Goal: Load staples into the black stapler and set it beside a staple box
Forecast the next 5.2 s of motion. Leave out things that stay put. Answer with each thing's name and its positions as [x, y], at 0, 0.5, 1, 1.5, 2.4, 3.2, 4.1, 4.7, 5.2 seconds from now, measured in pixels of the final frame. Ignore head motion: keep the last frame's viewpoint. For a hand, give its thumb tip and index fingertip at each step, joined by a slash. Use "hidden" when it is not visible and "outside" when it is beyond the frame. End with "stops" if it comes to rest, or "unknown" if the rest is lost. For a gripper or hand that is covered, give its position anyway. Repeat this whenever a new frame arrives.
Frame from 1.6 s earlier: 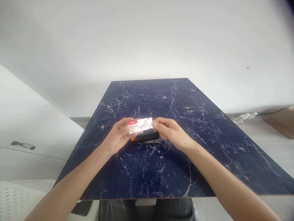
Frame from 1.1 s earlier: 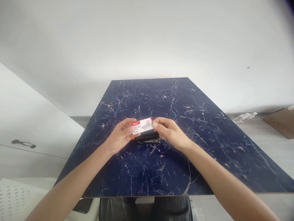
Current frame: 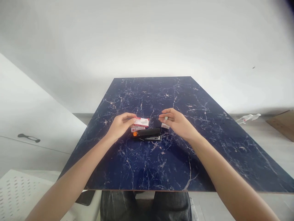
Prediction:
red and white staple box: [142, 122] [144, 117] stops
silver strip of staples: [166, 118] [165, 118] [166, 127] [169, 126] [174, 125] [166, 131] [165, 132] [165, 132] [167, 131]
left hand: [136, 120]/[136, 117] [140, 139]/[143, 131] [138, 131]/[141, 129] [138, 131]/[140, 129] [138, 131]/[138, 128] [138, 130]/[138, 128] [139, 131]/[139, 129] [138, 130]/[138, 129] [138, 137]/[140, 127]
right hand: [163, 121]/[162, 114] [163, 125]/[166, 119] [168, 127]/[167, 128] [168, 136]/[165, 133] [175, 129]/[177, 127] [167, 135]/[168, 132] [170, 132]/[169, 136] [169, 133]/[167, 133] [174, 134]/[178, 134]

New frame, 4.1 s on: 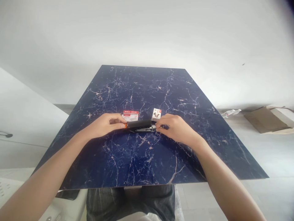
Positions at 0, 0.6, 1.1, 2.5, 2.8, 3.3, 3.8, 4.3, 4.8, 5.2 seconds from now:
black stapler with orange button: [139, 125] [139, 125] [139, 125] [144, 135] [148, 131] stops
red and white staple box: [130, 118] [130, 118] [130, 118] [127, 121] [129, 120] [133, 117] [136, 131] [138, 151] stops
red and white staple box: hidden hidden hidden hidden hidden hidden hidden [122, 123] [134, 133] [137, 138]
left hand: [125, 126]/[126, 123] [125, 125]/[126, 123] [125, 132]/[127, 122] [127, 129]/[130, 122] [129, 128]/[135, 113] [138, 126]/[141, 110] [139, 142]/[145, 118] [124, 133]/[135, 118] [135, 141]/[140, 119] [140, 147]/[145, 117]
right hand: [159, 127]/[158, 132] [158, 128]/[156, 128] [163, 129]/[167, 129] [142, 119]/[137, 116] [155, 103]/[152, 101] [153, 120]/[151, 108] stops

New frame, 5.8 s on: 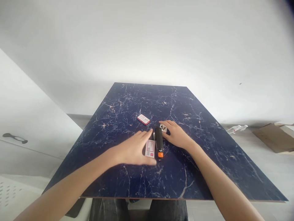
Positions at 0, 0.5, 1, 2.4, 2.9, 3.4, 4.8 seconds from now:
black stapler with orange button: [159, 142] [159, 142] [159, 142] [159, 142] [159, 141] [195, 126] [220, 121]
red and white staple box: [143, 120] [145, 124] [150, 148] [151, 148] [152, 149] [190, 133] [211, 124]
red and white staple box: [151, 159] [151, 159] [151, 159] [151, 159] [174, 149] [191, 141] [210, 131]
red and white staple box: [150, 149] [152, 154] [152, 154] [152, 154] [153, 160] [192, 140] [210, 128]
small white box with black picture: [163, 128] [164, 128] [164, 129] [148, 134] [150, 137] [186, 125] [200, 115]
left hand: [154, 156]/[154, 127] [149, 131]/[152, 119] [153, 160]/[152, 147] [140, 134]/[142, 123] [150, 163]/[151, 126] [190, 146]/[187, 116] [155, 124]/[155, 120]
right hand: [161, 131]/[158, 122] [161, 131]/[159, 122] [162, 132]/[159, 122] [148, 128]/[145, 117] [160, 146]/[158, 140] [198, 130]/[195, 123] [237, 125]/[236, 128]

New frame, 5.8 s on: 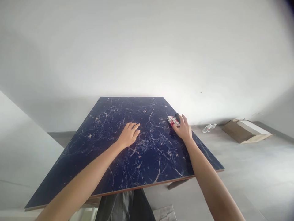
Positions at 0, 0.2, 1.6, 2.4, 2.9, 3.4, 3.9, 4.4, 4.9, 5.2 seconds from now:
black stapler with orange button: [178, 118] [179, 119] [126, 121] [108, 124] [111, 124] [112, 125] [114, 123] stops
red and white staple box: [175, 122] [175, 121] [121, 125] [100, 125] [101, 124] [93, 120] [105, 122] [108, 133] [110, 133] [108, 127]
red and white staple box: hidden hidden [123, 132] hidden hidden [101, 132] hidden hidden hidden hidden
red and white staple box: hidden hidden [121, 129] hidden hidden [100, 125] stops
small white box with black picture: [170, 119] [170, 119] [121, 119] [105, 119] stops
left hand: [139, 130]/[140, 124] [141, 135]/[143, 127] [109, 127]/[109, 121] [102, 131]/[102, 121] [101, 127]/[102, 124] [92, 121]/[92, 118] [98, 122]/[101, 119] [107, 132]/[110, 131] [112, 136]/[117, 134] [107, 127]/[109, 127]
right hand: [175, 123]/[179, 115] [161, 129]/[161, 120] [126, 121]/[127, 124] [117, 118]/[115, 118] [126, 121]/[119, 121] [124, 117]/[123, 117] [125, 116]/[124, 117] [124, 118]/[122, 118] stops

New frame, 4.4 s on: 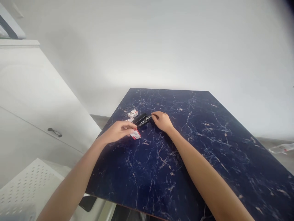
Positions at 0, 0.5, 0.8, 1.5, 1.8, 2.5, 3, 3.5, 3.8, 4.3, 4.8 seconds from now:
red and white staple box: [136, 134] [139, 135] [137, 126] [139, 129] [139, 129] [130, 117] [131, 118] [129, 117] [131, 117] [131, 119] [129, 117]
silver strip of staples: hidden hidden hidden [151, 114] [151, 114] [140, 111] hidden hidden hidden hidden hidden
left hand: [135, 131]/[138, 129] [139, 137]/[145, 135] [135, 126]/[137, 125] [139, 133]/[143, 132] [139, 132]/[144, 129] [127, 119]/[124, 118] [126, 119]/[125, 117] [126, 118]/[123, 117] [127, 119]/[125, 117] [127, 118]/[125, 118] [122, 116]/[124, 113]
right hand: [154, 115]/[151, 115] [154, 115]/[151, 116] [155, 114]/[152, 116] [155, 113]/[152, 115] [154, 113]/[152, 116] [139, 110]/[141, 114] [138, 109]/[134, 112] [137, 108]/[135, 110] [138, 109]/[137, 111] [138, 114]/[142, 112] [136, 112]/[135, 117]

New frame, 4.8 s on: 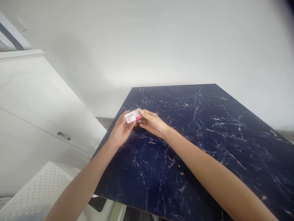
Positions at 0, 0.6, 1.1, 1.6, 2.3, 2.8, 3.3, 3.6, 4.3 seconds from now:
black stapler with orange button: [143, 121] [144, 120] [146, 120] [144, 120] [144, 119] [143, 120] [169, 143] [168, 138] [171, 136]
red and white staple box: [133, 116] [131, 119] [135, 119] [148, 137] [148, 137] [148, 137] [148, 137] [166, 148] [172, 154]
red and white staple box: [131, 122] [131, 122] [132, 122] [132, 122] [135, 139] [152, 157] stops
small white box with black picture: [136, 113] [136, 113] [136, 113] [136, 113] [136, 113] [139, 112] [167, 132] [169, 127] [169, 127]
left hand: [126, 116]/[127, 113] [128, 119]/[127, 118] [134, 125]/[134, 119] [131, 126]/[133, 119] [139, 135]/[140, 134] [137, 118]/[140, 114] [165, 146]/[169, 130] [159, 147]/[165, 137] [159, 139]/[164, 130]
right hand: [139, 110]/[139, 116] [156, 113]/[157, 109] [156, 120]/[152, 111] [156, 121]/[150, 112] [154, 120]/[150, 115] [146, 123]/[148, 112] [180, 145]/[186, 138] [175, 163]/[174, 154] [181, 161]/[180, 157]

